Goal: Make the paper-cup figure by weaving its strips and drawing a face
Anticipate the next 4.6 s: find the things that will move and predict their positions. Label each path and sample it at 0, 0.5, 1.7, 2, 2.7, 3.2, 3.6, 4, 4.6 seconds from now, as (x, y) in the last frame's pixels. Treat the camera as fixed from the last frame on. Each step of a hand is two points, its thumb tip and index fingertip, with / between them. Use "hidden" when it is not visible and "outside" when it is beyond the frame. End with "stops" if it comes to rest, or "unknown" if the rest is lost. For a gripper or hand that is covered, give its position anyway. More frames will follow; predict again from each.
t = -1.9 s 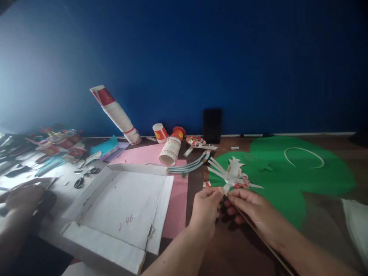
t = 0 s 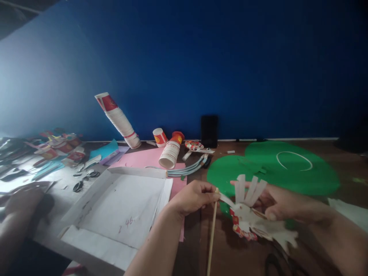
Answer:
white and red paper-cup figure with fanned strips: (257, 222) (262, 221) (245, 191) (240, 187) (249, 192) (243, 192) (246, 193) (244, 191) (256, 210)
thin wooden stick: (212, 232) (206, 235) (201, 201) (200, 204) (204, 198) (202, 199) (200, 198) (198, 197) (204, 193)
left hand: (222, 196)/(218, 202) (220, 197)/(219, 204) (215, 174)/(215, 181) (215, 175)/(214, 180) (219, 177)/(219, 183) (218, 178)/(219, 184) (220, 178)/(217, 183) (218, 175)/(218, 180) (227, 177)/(226, 186)

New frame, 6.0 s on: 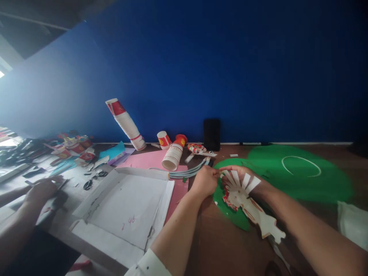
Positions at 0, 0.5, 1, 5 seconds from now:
white and red paper-cup figure with fanned strips: (248, 205) (252, 208) (248, 207) (237, 208)
thin wooden stick: hidden (198, 186) (199, 182) (190, 181)

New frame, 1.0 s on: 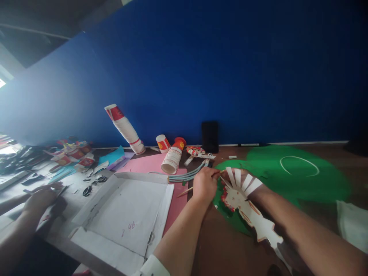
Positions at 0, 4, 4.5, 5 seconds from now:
white and red paper-cup figure with fanned strips: (248, 209) (237, 210) (238, 210) (234, 211)
thin wooden stick: (199, 185) (189, 185) (189, 181) (189, 181)

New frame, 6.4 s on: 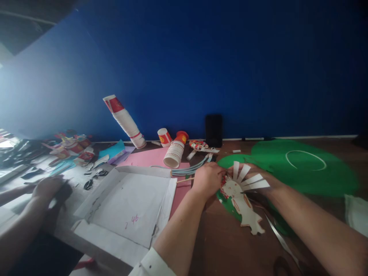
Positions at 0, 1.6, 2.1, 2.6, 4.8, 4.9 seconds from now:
white and red paper-cup figure with fanned strips: (240, 201) (236, 201) (235, 198) (235, 198) (232, 187) (232, 187)
left hand: (223, 172)/(226, 174) (224, 174)/(224, 176) (222, 173)/(223, 175) (224, 174)/(226, 175) (215, 169)/(217, 171) (215, 169)/(216, 171)
right hand: (228, 166)/(227, 172) (233, 176)/(230, 174) unknown

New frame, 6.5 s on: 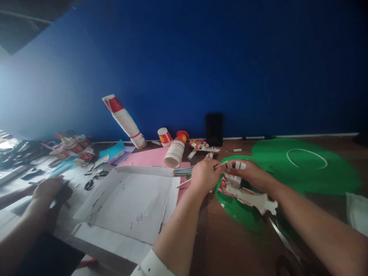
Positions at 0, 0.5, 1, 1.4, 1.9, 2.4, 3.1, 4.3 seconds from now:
left hand: (222, 166)/(222, 168) (222, 164)/(222, 164) (222, 164)/(222, 163) (222, 165)/(225, 160) (223, 165)/(226, 162) (219, 167)/(228, 164) (219, 166)/(229, 164) (224, 168)/(224, 168)
right hand: (225, 168)/(222, 168) (226, 166)/(224, 165) (227, 166)/(225, 165) (227, 165)/(228, 165) (227, 165)/(230, 167) (227, 165)/(231, 171) stops

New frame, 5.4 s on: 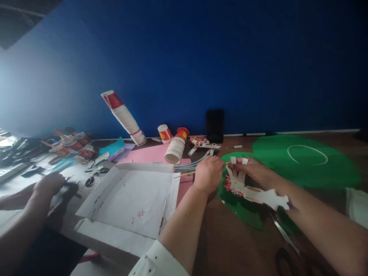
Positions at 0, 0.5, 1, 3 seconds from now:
white and red paper-cup figure with fanned strips: (251, 192) (249, 191) (249, 193) (244, 189)

